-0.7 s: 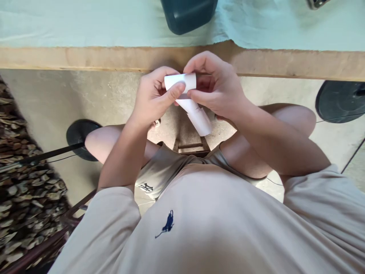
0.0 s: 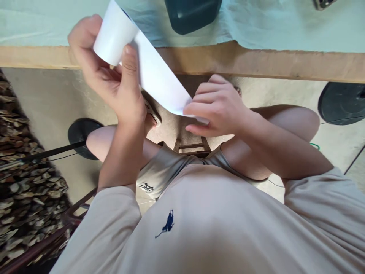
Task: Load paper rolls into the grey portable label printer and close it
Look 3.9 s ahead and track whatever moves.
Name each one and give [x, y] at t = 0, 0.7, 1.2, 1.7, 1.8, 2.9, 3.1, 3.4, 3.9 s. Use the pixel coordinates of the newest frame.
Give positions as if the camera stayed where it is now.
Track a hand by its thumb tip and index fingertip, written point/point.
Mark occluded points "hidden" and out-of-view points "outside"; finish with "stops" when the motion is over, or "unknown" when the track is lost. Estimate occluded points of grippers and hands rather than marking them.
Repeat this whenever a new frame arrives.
white paper roll with narrow core: [116, 33] [184, 85] [178, 80] [176, 80] [176, 82] [178, 83] stops
left hand: [117, 48]/[103, 25] [190, 100]/[181, 79] [184, 102]/[177, 74] [181, 95]/[176, 72] [182, 96]/[176, 73] [186, 93]/[182, 79] [183, 92]/[181, 75] [171, 90]/[180, 75] [176, 89]/[179, 75]
right hand: [186, 127]/[186, 116] [187, 86]/[192, 80] [185, 85]/[181, 74] [180, 91]/[181, 78] [182, 82]/[181, 80] [183, 85]/[183, 78] [184, 86]/[181, 69] [191, 80]/[180, 60] [187, 85]/[178, 62]

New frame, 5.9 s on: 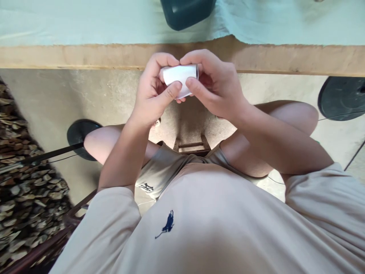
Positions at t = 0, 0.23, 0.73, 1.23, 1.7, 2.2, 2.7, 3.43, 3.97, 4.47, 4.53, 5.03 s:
white paper roll with narrow core: [180, 77] [177, 75] [189, 83] [214, 56] [186, 58] outside outside hidden [202, 4] [179, 0] [178, 3] [195, 40]
grey portable label printer: [188, 10] [188, 10] [188, 10] [188, 10] [188, 10] [188, 10] hidden outside [183, 32] [185, 25] [182, 19] [191, 22]
left hand: [176, 84]/[177, 66] [174, 81]/[177, 68] [191, 105]/[183, 80] [213, 111]/[236, 33] [174, 123]/[203, 29] outside unknown

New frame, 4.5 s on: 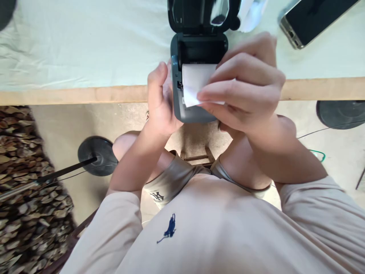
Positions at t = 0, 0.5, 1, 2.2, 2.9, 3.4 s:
white paper roll with narrow core: [198, 78] [206, 89] [201, 104] [203, 80] [191, 54] [211, 20]
grey portable label printer: [198, 80] [205, 83] [200, 79] [202, 82] [174, 75] [149, 52]
left hand: [160, 53]/[193, 62] [200, 100]/[193, 43] [184, 84]/[189, 46] [172, 57]/[206, 63] [145, 51]/[179, 48] [106, 33]/[146, 28]
right hand: [200, 103]/[197, 96] [246, 35]/outside [205, 80]/[207, 29] [266, 17]/[258, 15] [201, 69]/[183, 41] [213, 42]/outside

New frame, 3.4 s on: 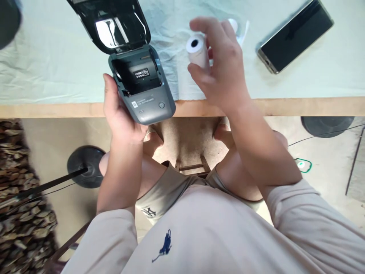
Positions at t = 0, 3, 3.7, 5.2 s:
white paper roll with wide black core: [231, 27] [159, 119] [165, 121] [249, 22]
grey portable label printer: [141, 82] [152, 84] [162, 94] [153, 87]
left hand: [103, 65]/[140, 63] [116, 82]/[157, 65] [140, 79]/[164, 79] [109, 71]/[151, 72]
right hand: [200, 71]/[187, 28] [156, 93]/[149, 30] [181, 106]/[155, 64] [237, 34]/[243, 11]

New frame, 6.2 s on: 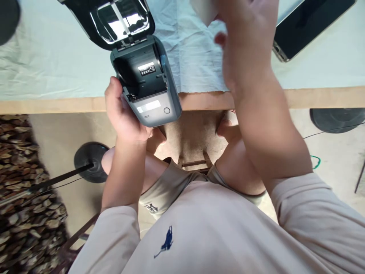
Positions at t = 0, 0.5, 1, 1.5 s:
white paper roll with narrow core: [193, 38] [194, 35] [201, 47] [196, 34]
grey portable label printer: [146, 81] [146, 80] [149, 80] [155, 80]
left hand: [92, 62]/[146, 67] [106, 65]/[143, 66] [114, 67]/[144, 66] [123, 66]/[156, 64]

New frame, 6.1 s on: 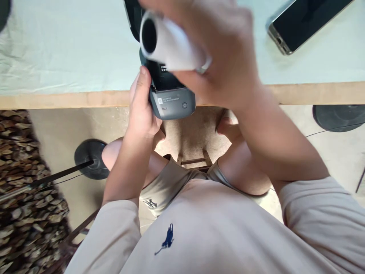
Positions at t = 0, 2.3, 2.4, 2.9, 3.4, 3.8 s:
white paper roll with wide black core: hidden [167, 114] [168, 114] [168, 112] [178, 79] [185, 81]
grey portable label printer: [169, 85] [166, 86] [167, 86] [168, 85] [178, 84] [185, 84]
left hand: [143, 60]/[166, 55] [154, 82]/[169, 55] [153, 83]/[168, 63] [151, 76]/[162, 75] [147, 66]/[178, 67] [158, 71]/[180, 66]

